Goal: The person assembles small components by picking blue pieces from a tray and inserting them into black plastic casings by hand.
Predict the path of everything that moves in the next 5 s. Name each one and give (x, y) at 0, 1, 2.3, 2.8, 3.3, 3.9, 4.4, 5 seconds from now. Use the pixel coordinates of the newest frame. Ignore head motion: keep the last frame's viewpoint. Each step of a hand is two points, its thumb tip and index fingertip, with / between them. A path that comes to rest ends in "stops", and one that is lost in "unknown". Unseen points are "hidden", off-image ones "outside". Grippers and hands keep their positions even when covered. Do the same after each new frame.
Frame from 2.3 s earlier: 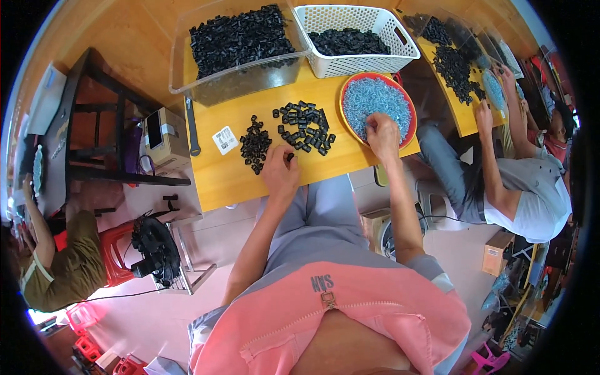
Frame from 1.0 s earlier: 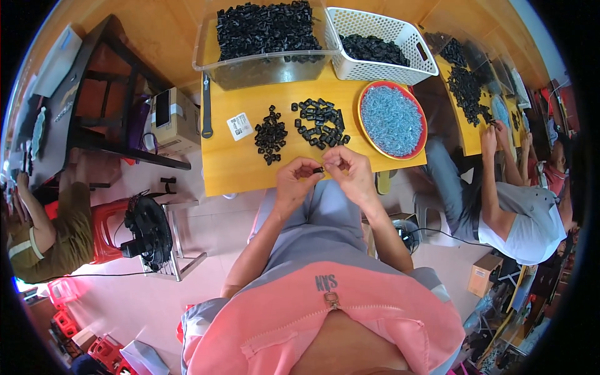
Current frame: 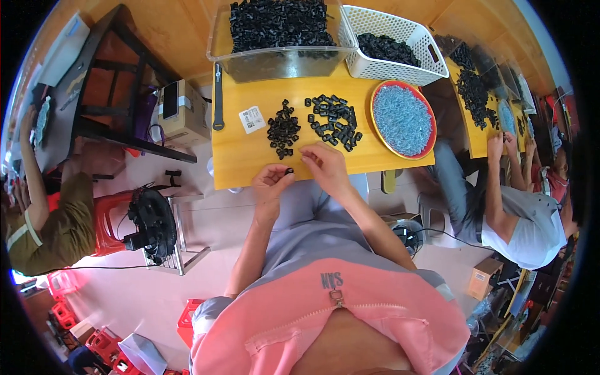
black plastic casing: (289, 171) (297, 158) (315, 159) (318, 157) (320, 158) hidden hidden hidden
left hand: (293, 176)/(287, 168) (300, 163)/(295, 154) (316, 163)/(314, 156) (315, 160)/(313, 158) (313, 158)/(316, 159) (310, 163)/(312, 161) (332, 151)/(335, 140) (330, 142)/(330, 135)
right hand: (304, 158)/(304, 150) (318, 153)/(315, 146) (324, 157)/(324, 157) (319, 166)/(320, 148) (321, 163)/(325, 147) (408, 52)/(410, 38) (392, 139)/(395, 133) (398, 137)/(398, 130)

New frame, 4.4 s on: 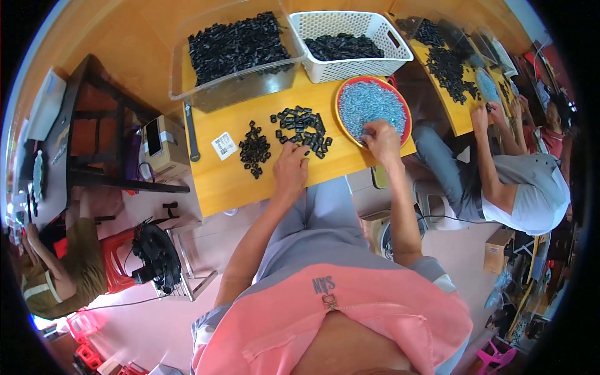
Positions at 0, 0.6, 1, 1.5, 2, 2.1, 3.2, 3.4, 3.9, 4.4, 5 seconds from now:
black plastic casing: hidden hidden (291, 158) (291, 160) (295, 165) (296, 162) (274, 176) (272, 176) (268, 175) (281, 172) (290, 173)
small translucent blue piece: hidden hidden hidden (380, 126) (363, 127) (344, 138) hidden hidden hidden hidden hidden
left hand: (306, 161)/(307, 150) (303, 153)/(302, 146) (296, 159)/(293, 154) (291, 164)/(292, 157) (293, 165)/(293, 156) (293, 163)/(294, 155) (267, 179)/(268, 172) unknown
right hand: (366, 136)/(368, 129) (373, 133)/(371, 126) (372, 138)/(374, 132) (379, 126)/(380, 121) (366, 129)/(364, 123) (349, 141)/(347, 135) (281, 162)/(278, 155) (273, 158)/(271, 151) (284, 161)/(282, 158) (298, 164)/(292, 160) (304, 169)/(297, 165)

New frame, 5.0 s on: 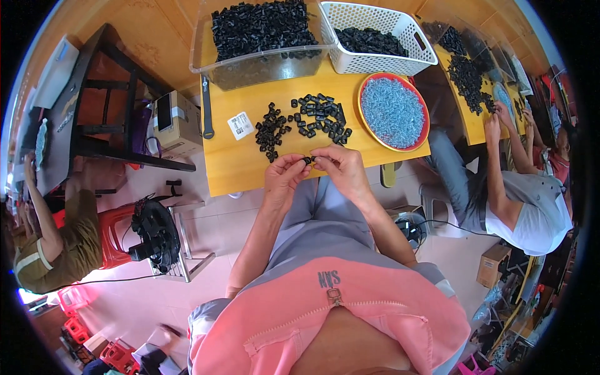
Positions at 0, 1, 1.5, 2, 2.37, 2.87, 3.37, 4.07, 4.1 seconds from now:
left hand: (300, 162)/(300, 156) (306, 165)/(304, 160) (309, 165)/(307, 161) (310, 164)/(308, 162) (312, 158)/(309, 157) (310, 159)/(309, 161) (305, 157)/(305, 154) (313, 140)/(311, 133) (313, 140)/(311, 134)
right hand: (322, 158)/(315, 153) (321, 161)/(316, 155) (321, 160)/(317, 157) (319, 161)/(316, 158) (318, 163)/(316, 146) (314, 168)/(313, 157) (365, 52)/(370, 37) (398, 130)/(399, 125) (395, 130)/(397, 124)

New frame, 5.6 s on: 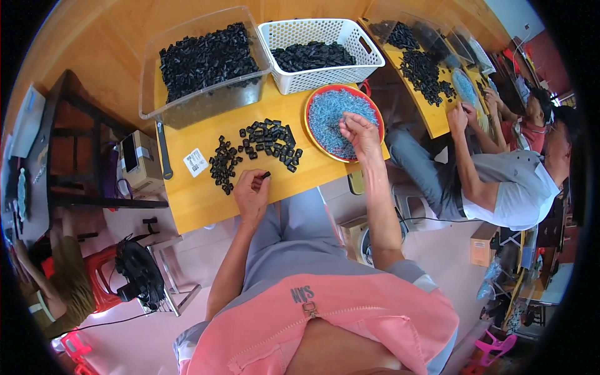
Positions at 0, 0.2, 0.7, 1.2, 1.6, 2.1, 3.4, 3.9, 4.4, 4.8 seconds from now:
small translucent blue piece: (343, 116) (343, 115) (340, 119) (339, 118) (342, 119) (305, 142) (331, 130) (331, 129) (348, 134) (317, 158)
left hand: (267, 178)/(264, 174) (267, 178)/(264, 174) (268, 178)/(264, 174) (267, 177)/(264, 173) (266, 178)/(263, 173) (266, 181)/(264, 176) (326, 133)/(327, 130) (327, 127)/(329, 130) (306, 129)/(307, 113) (261, 181)/(258, 168)
right hand: (349, 117)/(345, 114) (345, 121)/(344, 114) (346, 121)/(344, 115) (345, 122)/(341, 115) (345, 123)/(343, 116) (311, 141)/(308, 136) (334, 134)/(340, 119) (333, 132)/(341, 117) (346, 136)/(356, 122) (316, 161)/(320, 147)

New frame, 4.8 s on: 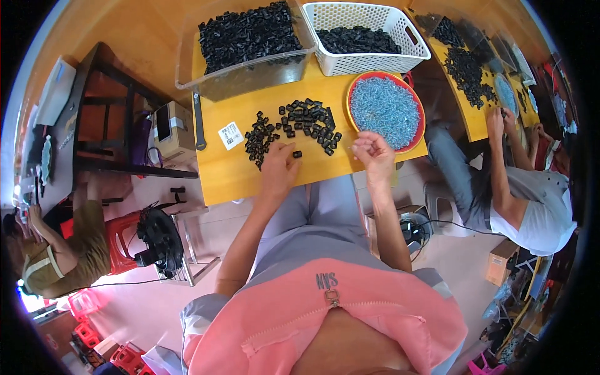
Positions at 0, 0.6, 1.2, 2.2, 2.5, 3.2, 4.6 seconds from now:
black plastic casing: (297, 154) (296, 156) (302, 162) (270, 163) (269, 163) (272, 165) (299, 166)
small black plastic cap: hidden hidden hidden hidden hidden (278, 139) (304, 166)
small translucent blue piece: (355, 144) (315, 152) (306, 161) hidden hidden hidden hidden
left hand: (296, 160)/(294, 147) (298, 161)/(296, 155) (299, 165)/(299, 157) (268, 167)/(265, 162) (266, 168)/(263, 162) (268, 168)/(267, 162) (299, 170)/(295, 166)
right hand: (354, 147)/(360, 134) (313, 159)/(317, 143) (310, 162)/(311, 148) (288, 125)/(283, 121) (284, 126)/(279, 124) (288, 135)/(287, 132) (308, 164)/(307, 163)

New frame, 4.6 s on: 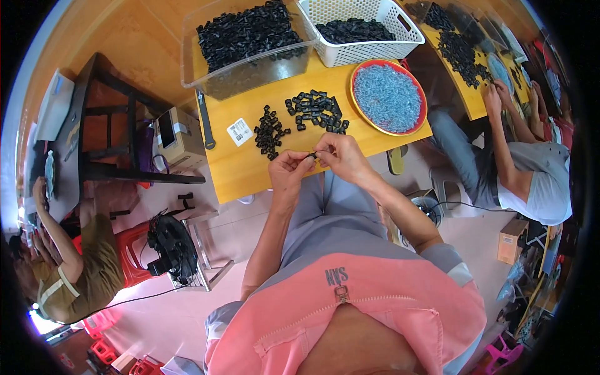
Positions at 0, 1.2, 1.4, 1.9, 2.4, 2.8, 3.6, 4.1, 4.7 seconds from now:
black plastic casing: hidden hidden hidden hidden hidden hidden (299, 128) (305, 129) (303, 145)
left hand: (311, 159)/(308, 156) (312, 152)/(308, 150) (309, 151)/(306, 152) (309, 153)/(309, 152) (310, 154)/(310, 154) (306, 148)/(309, 149) (300, 133)/(299, 123) (304, 132)/(304, 125) (304, 147)/(302, 143)
right hand: (320, 152)/(319, 152) (321, 146)/(318, 144) (318, 156)/(316, 148) (319, 158)/(317, 146) (318, 160)/(314, 150) (338, 107)/(335, 95) (401, 112)/(401, 107) (382, 110)/(382, 105) (389, 103)/(387, 104)

